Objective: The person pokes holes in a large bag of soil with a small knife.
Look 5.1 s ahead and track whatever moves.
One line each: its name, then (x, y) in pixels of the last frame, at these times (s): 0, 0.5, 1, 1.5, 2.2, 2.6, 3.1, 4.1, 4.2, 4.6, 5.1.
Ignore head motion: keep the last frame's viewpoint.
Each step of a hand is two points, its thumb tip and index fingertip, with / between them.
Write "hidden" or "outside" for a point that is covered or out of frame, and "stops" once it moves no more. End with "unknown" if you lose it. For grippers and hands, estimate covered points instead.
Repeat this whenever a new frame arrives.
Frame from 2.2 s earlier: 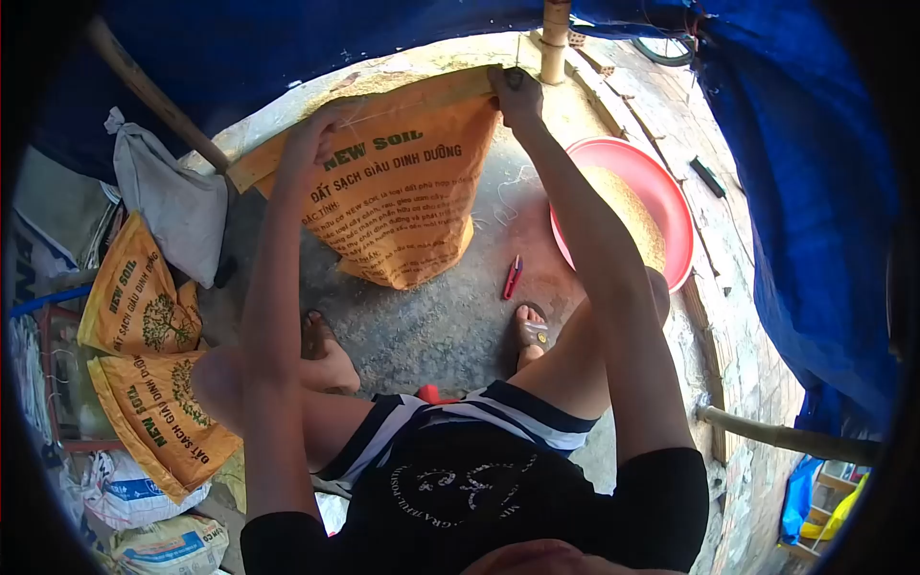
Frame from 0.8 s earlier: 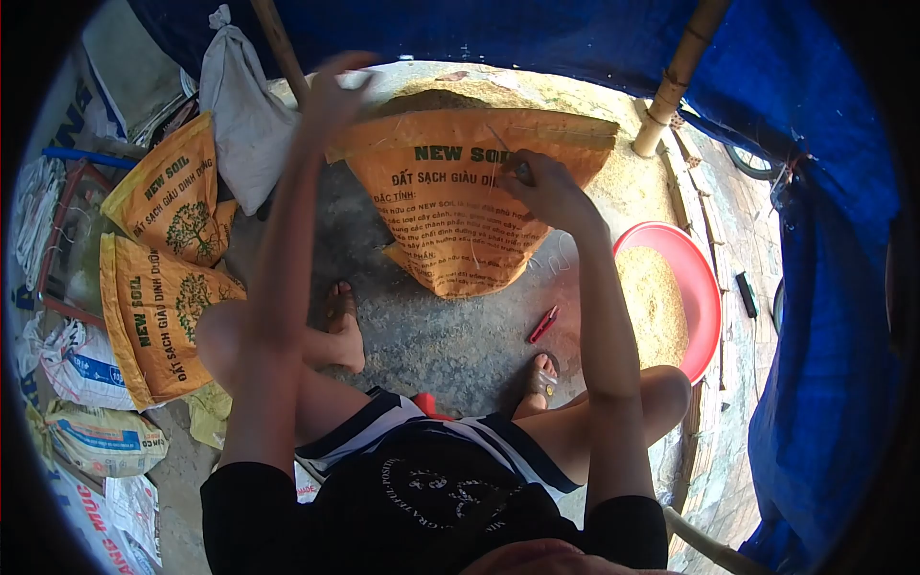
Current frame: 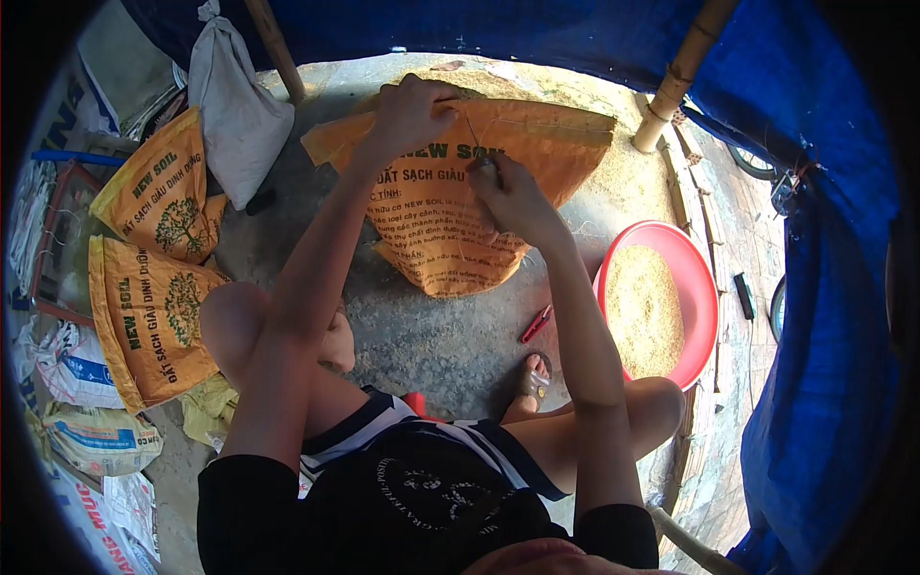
small wooden-handled awl (knife): (484, 162) (483, 163) (483, 162) (482, 162) (474, 184) (476, 186) (479, 189) stops
left hand: (455, 113)/(452, 97) (454, 120)/(454, 105) (465, 114)/(459, 102) (468, 127)/(476, 119) (504, 70)/(500, 94) (471, 97)/(464, 111) (461, 107)/(460, 106) stops
right hand: (475, 176)/(476, 178) (471, 170)/(475, 179) (479, 158)/(462, 169) (473, 165)/(468, 173) (458, 168)/(453, 163) (460, 172)/(451, 166) (466, 167)/(458, 167) (488, 161)/(451, 160) (490, 159)/(452, 159) (494, 160)/(461, 157) (489, 162)/(471, 165)

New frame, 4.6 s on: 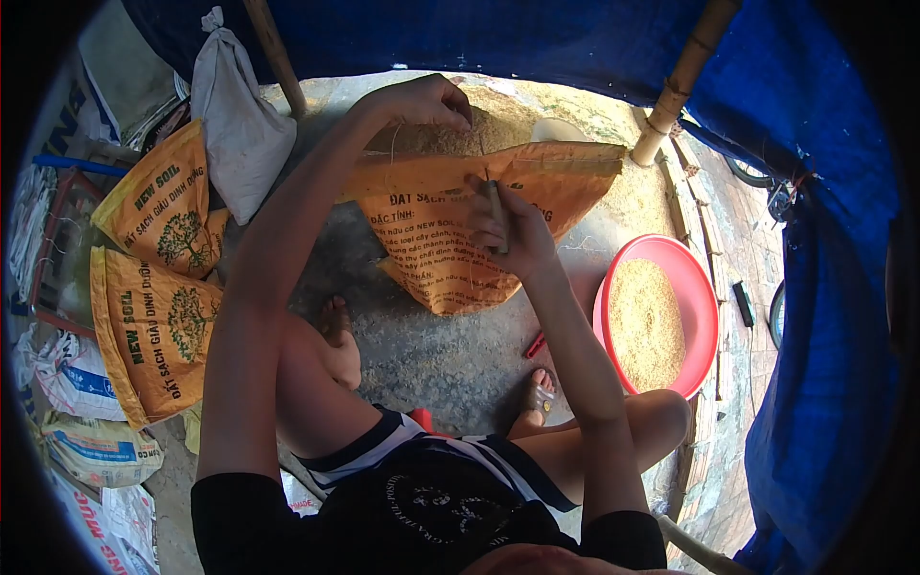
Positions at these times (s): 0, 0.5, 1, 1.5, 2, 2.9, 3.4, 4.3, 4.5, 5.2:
small wooden-handled awl (knife): (494, 203) (496, 205) (492, 200) (496, 202) (504, 198) (499, 203) (503, 195) (509, 190) (508, 213) (506, 191)
left hand: (467, 132)/(467, 126) (468, 133)/(465, 128) (470, 136)/(467, 130) (486, 138)/(482, 128) (461, 130)/(465, 134) (488, 166)/(478, 142) (489, 137)/(483, 117) (498, 154)/(490, 133) (496, 155)/(490, 135) (495, 153)/(484, 141)
right hand: (506, 182)/(473, 179) (501, 183)/(483, 186) (505, 181)/(482, 184) (504, 183)/(484, 190) (509, 179)/(482, 183) (502, 176)/(487, 180) (508, 174)/(489, 180) (506, 189)/(509, 156) (503, 186)/(504, 157) (510, 194)/(508, 149)

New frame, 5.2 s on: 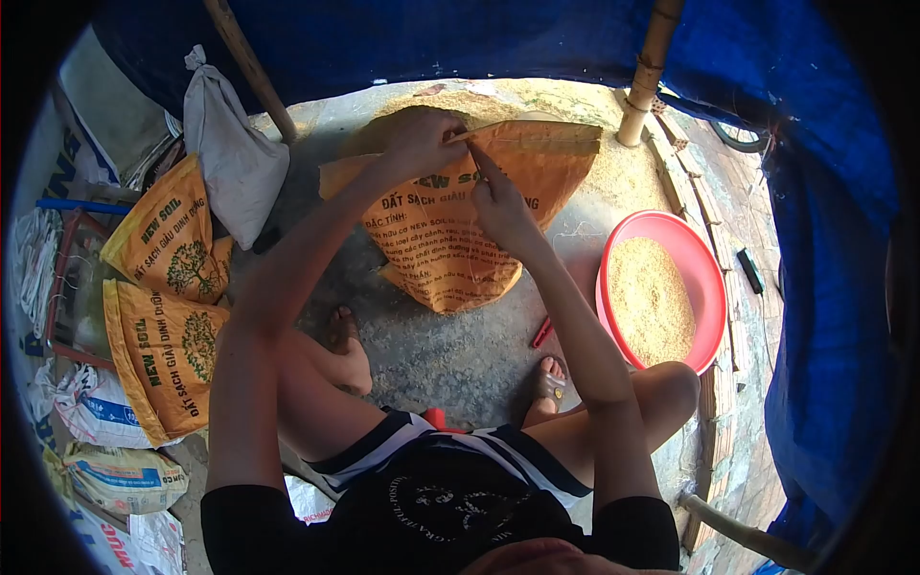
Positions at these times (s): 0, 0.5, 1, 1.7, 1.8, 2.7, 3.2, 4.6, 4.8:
small wooden-handled awl (knife): (479, 180) (484, 202) (480, 209) (493, 199) (492, 197) (511, 207) (500, 175) (479, 171) (465, 194)
thin white thread: hidden hidden hidden (386, 130) (379, 120) (455, 147) (475, 154) (401, 139) (433, 139)
left hand: (464, 146)/(454, 137) (474, 136)/(455, 140) (458, 133)/(446, 129) (386, 105)/(391, 99) (365, 91)/(363, 82) (442, 125)/(446, 123) (462, 161)/(462, 155) (385, 140)/(384, 120) (436, 70)/(441, 84)
right hand: (482, 182)/(476, 141) (485, 180)/(481, 152) (476, 189)/(469, 148) (481, 177)/(475, 145) (477, 176)/(472, 144) (494, 211)/(488, 199) (483, 176)/(485, 175) (451, 166)/(455, 148) (441, 186)/(440, 181)

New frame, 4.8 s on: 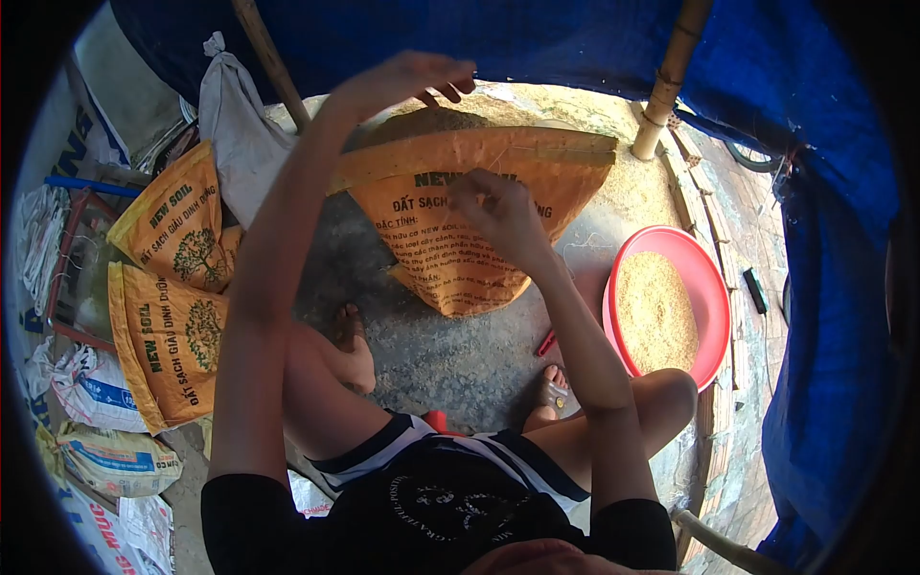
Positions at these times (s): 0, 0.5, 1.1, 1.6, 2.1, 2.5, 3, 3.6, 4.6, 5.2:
small wooden-handled awl (knife): (486, 201) (532, 179) (515, 171) (602, 188) (588, 198) (586, 198) (585, 196) (584, 191) (481, 208) (461, 185)
thin white thread: (459, 145) (505, 148) hidden hidden hidden hidden (463, 136) (452, 140) hidden hidden
left hand: (465, 75)/(467, 89) (491, 119)/(474, 121) (396, 56)/(397, 71) (485, 156)/(448, 145) (462, 145)/(451, 138) (459, 146)/(448, 131) (437, 137)/(432, 133) (426, 140)/(421, 136) (443, 153)/(434, 130) (425, 153)/(424, 137)
right hand: (462, 192)/(461, 187) (514, 174)/(516, 177) (498, 167)/(503, 161) (598, 143)/(637, 129) (591, 151)/(594, 149) (595, 150)/(591, 152) (595, 150)/(591, 151) (596, 149)/(588, 149) (457, 207)/(455, 178) (447, 188)/(447, 166)

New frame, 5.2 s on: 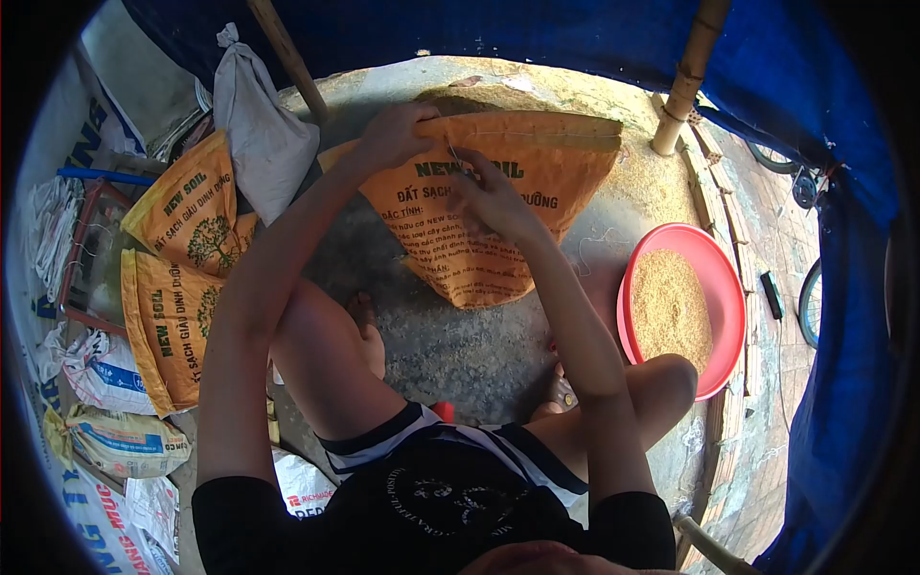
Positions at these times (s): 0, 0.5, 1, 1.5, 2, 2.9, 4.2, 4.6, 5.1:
small wooden-handled awl (knife): (470, 175) (471, 172) (472, 175) (476, 181) (484, 168) (472, 210) (479, 209) (486, 207) (481, 188)
left hand: (434, 143)/(434, 126) (437, 145)/(439, 126) (442, 131)/(442, 118) (453, 135)/(455, 126) (476, 151)/(475, 145) (453, 122)/(448, 135) (448, 133)/(446, 131) (456, 163)/(452, 139) (457, 140)/(443, 122)
right hand: (454, 179)/(456, 156) (458, 174)/(457, 155) (458, 174)/(453, 160) (472, 163)/(448, 161) (463, 165)/(465, 176) (456, 192)/(447, 185) (462, 198)/(458, 193) (466, 186)/(461, 184) (463, 180)/(462, 178)

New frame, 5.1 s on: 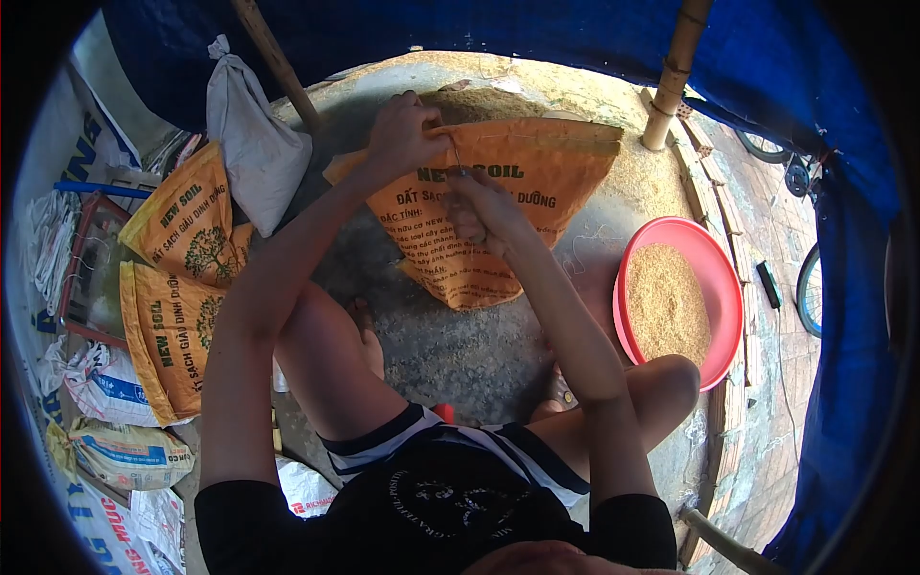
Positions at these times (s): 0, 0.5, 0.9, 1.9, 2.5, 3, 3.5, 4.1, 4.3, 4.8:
small wooden-handled awl (knife): (470, 188) (467, 182) (474, 186) (462, 178) (483, 183) (490, 179) (481, 171) (491, 164) (497, 155) (487, 158)
thin white thread: hidden hidden hidden (469, 143) (469, 145) (474, 146) (461, 147) (469, 136) (465, 125) (452, 131)
left hand: (445, 142)/(432, 126) (450, 136)/(444, 119) (458, 136)/(452, 120) (460, 135)/(442, 131) (454, 135)/(438, 133) (449, 144)/(444, 139) (446, 146)/(443, 140) (456, 142)/(451, 134) stops
right hand: (452, 181)/(452, 179) (468, 167)/(452, 175) (464, 167)/(458, 182) (453, 181)/(458, 183) (477, 187)/(477, 187) (484, 189)/(481, 188) (464, 168)/(471, 155) (472, 163)/(478, 154) (475, 160)/(490, 140) (473, 155)/(480, 150)

